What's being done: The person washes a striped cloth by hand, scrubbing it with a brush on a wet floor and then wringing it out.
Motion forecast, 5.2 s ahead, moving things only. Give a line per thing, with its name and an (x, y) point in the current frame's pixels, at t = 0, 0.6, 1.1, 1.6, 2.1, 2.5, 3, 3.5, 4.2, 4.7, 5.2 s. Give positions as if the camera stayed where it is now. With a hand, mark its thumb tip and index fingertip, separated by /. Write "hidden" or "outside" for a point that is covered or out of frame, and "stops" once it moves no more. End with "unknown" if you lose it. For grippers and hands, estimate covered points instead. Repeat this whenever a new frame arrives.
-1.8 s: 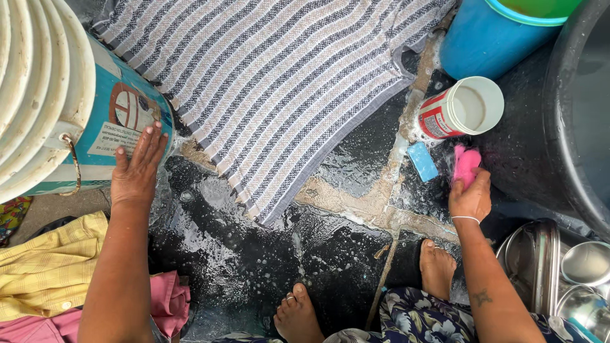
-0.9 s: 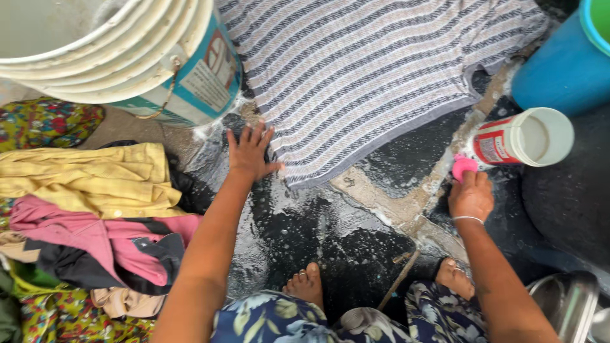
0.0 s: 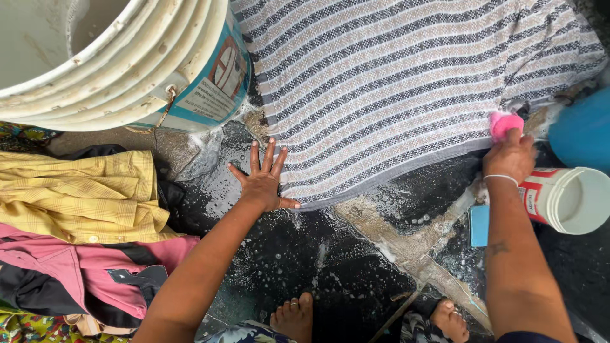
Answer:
pink scrub brush: (507, 131) (490, 128) (457, 126) (374, 129) (303, 141) (397, 102) (490, 93) (443, 77) (484, 114) (390, 144) (300, 171)
left hand: (298, 211)/(284, 149) (292, 219)/(284, 150) (292, 220)/(287, 150) (291, 220)/(284, 150) (290, 221)/(282, 152) (290, 218)/(283, 151) stops
right hand: (479, 132)/(479, 137) (468, 138)/(480, 129) (449, 140)/(450, 135) (379, 145)/(377, 142) (322, 153)/(317, 137) (396, 118)/(403, 109) (477, 97)/(483, 87) (438, 91)/(439, 81) (467, 121)/(475, 113) (392, 159)/(393, 147) (323, 182)/(315, 168)

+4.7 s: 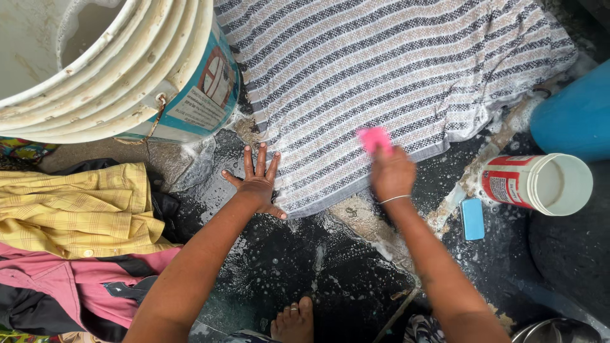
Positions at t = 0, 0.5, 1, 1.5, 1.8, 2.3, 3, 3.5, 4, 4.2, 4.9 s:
striped cloth: (372, 81) (370, 79) (369, 78) (375, 68) (383, 66) (383, 103) (383, 90) (387, 101) (387, 106) (374, 111) (373, 107)
pink scrub brush: (376, 144) (290, 176) (317, 141) (444, 107) (447, 112) (300, 189) (452, 111) (440, 131) (261, 175) (297, 151) (323, 119)
left hand: (285, 221)/(277, 154) (286, 220)/(277, 153) (284, 218)/(276, 153) (292, 156)/(270, 115) (297, 155)/(297, 140) (261, 253)/(260, 233) (303, 233)/(286, 191) (278, 177)/(268, 142) (239, 186)/(231, 192) (222, 197)/(216, 196) (213, 191)/(209, 192)
right hand: (380, 159)/(380, 148) (314, 186)/(305, 172) (329, 155)/(326, 149) (437, 125)/(445, 111) (438, 127)/(445, 114) (314, 190)/(319, 189) (448, 124)/(454, 114) (433, 145)/(441, 131) (274, 183)/(282, 185) (317, 164)/(313, 157) (338, 135)/(334, 126)

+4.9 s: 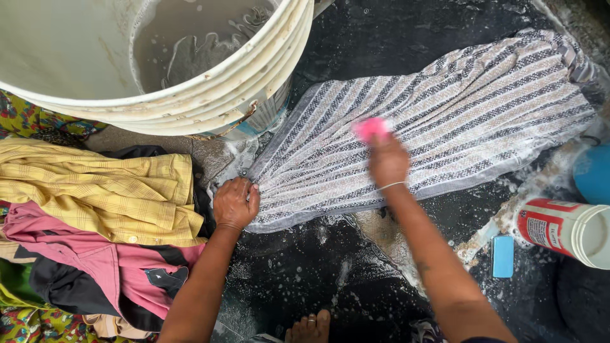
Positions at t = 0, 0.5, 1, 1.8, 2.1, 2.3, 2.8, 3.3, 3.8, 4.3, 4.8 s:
striped cloth: (424, 129) (424, 123) (420, 121) (426, 127) (426, 130) (417, 132) (423, 131) (443, 136) (452, 168) (403, 191) (353, 198)
pink scrub brush: (373, 132) (260, 169) (383, 122) (275, 169) (463, 149) (441, 153) (506, 169) (502, 182) (506, 289) stops
left hand: (254, 186)/(249, 186) (254, 183)/(249, 181) (252, 181)/(247, 182) (252, 182)/(247, 182) (251, 186)/(246, 185) (251, 186)/(248, 185) (272, 167)/(259, 150) (358, 198)/(365, 178) (324, 249)/(312, 230) (223, 241)/(205, 237) (82, 220)/(70, 229)
right hand: (379, 149)/(377, 140) (284, 176)/(280, 166) (381, 137)/(378, 142) (296, 172)/(297, 170) (450, 160)/(457, 157) (424, 169)/(428, 166) (480, 176)/(489, 174) (492, 188)/(505, 177) (383, 230)/(400, 195) (383, 250)/(383, 235) (420, 240)/(425, 234)

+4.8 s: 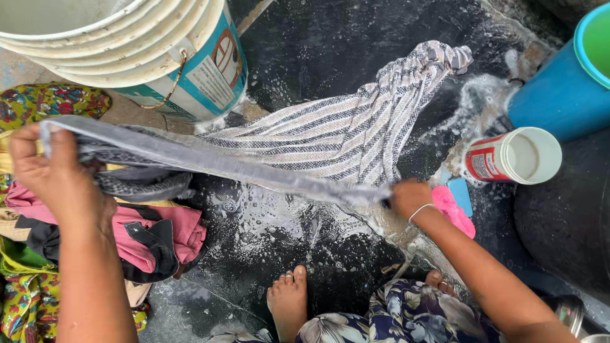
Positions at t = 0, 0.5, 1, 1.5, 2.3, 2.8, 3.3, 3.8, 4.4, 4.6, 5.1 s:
striped cloth: (305, 143) (247, 38) (355, 66) (358, 68) (370, 75) (367, 86) (369, 92) (367, 89) (365, 84) stops
pink scrub brush: (452, 212) (452, 212) (452, 212) (443, 203) (283, 146) (390, 96) (468, 88) (420, 80) (359, 75) (473, 63) (387, 52)
left hand: (66, 123)/(57, 131) (8, 20)/(18, 22) (251, 187)/(261, 169) (286, 177)/(296, 151) (276, 168)/(265, 151) (299, 195)/(261, 154) stops
right hand: (388, 200)/(393, 196) (496, 27)/(481, 26) (529, 76)/(520, 74) (433, 217)/(443, 195) (298, 156)/(299, 156) (378, 126)/(379, 118) (454, 104)/(458, 104) (421, 95)/(429, 99) (370, 97)/(370, 98) (461, 84)/(474, 68) (392, 72)/(397, 69)

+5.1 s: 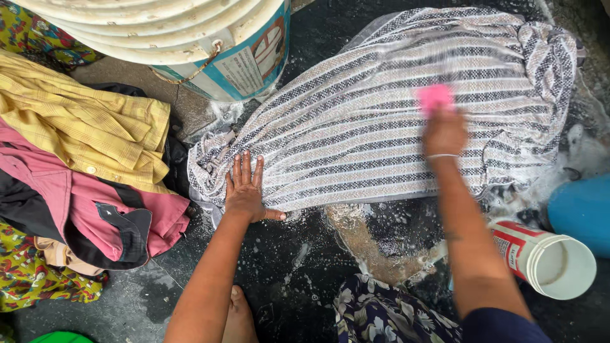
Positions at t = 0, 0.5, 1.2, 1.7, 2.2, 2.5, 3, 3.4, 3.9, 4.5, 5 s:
striped cloth: (400, 119) (396, 115) (400, 111) (392, 115) (389, 115) (395, 121) (390, 134) (389, 134) (391, 133) (393, 131) (384, 145)
pink scrub brush: (436, 101) (261, 141) (270, 126) (406, 94) (503, 102) (283, 145) (445, 169) (404, 176) (285, 194) (462, 151) (469, 195)
left hand: (284, 222)/(257, 155) (285, 218)/(258, 153) (285, 218)/(258, 152) (284, 219)/(257, 152) (283, 218)/(254, 152) (284, 218)/(256, 155) (281, 222)/(255, 154) (283, 222)/(257, 155) (281, 222)/(256, 155) (281, 215)/(255, 151) (264, 227)/(279, 214)
right hand: (431, 114)/(437, 111) (287, 144)/(284, 134) (294, 136)/(290, 126) (394, 112)/(399, 105) (472, 114)/(489, 105) (304, 154)/(304, 149) (427, 184)/(431, 181) (402, 193)/(403, 187) (300, 204)/(296, 193) (452, 169)/(463, 155) (469, 212)/(471, 198)

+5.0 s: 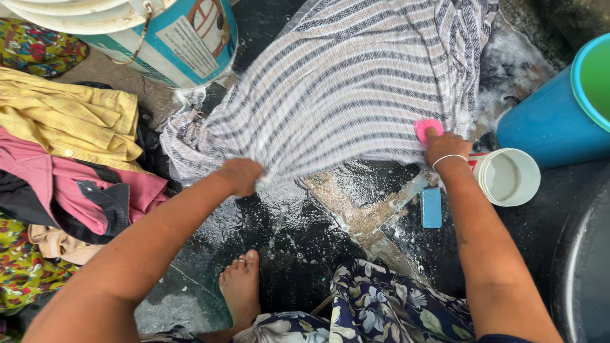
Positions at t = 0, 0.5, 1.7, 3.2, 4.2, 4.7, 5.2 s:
striped cloth: (343, 95) (346, 118) (346, 122) (350, 124) (349, 125) (343, 125) (344, 118)
pink scrub brush: (430, 132) (406, 137) (402, 138) (245, 104) (448, 72) (393, 32) (301, 60)
left hand: (249, 186)/(262, 176) (232, 148)/(246, 138) (280, 111)/(270, 83) (235, 105)/(235, 94) (236, 103)/(237, 89) (233, 102)/(235, 82) (232, 103)/(234, 82)
right hand: (432, 146)/(433, 135) (408, 160)/(412, 140) (391, 169)/(405, 140) (268, 120)/(261, 109) (434, 81)/(442, 75) (384, 49)/(389, 38) (310, 73)/(305, 58)

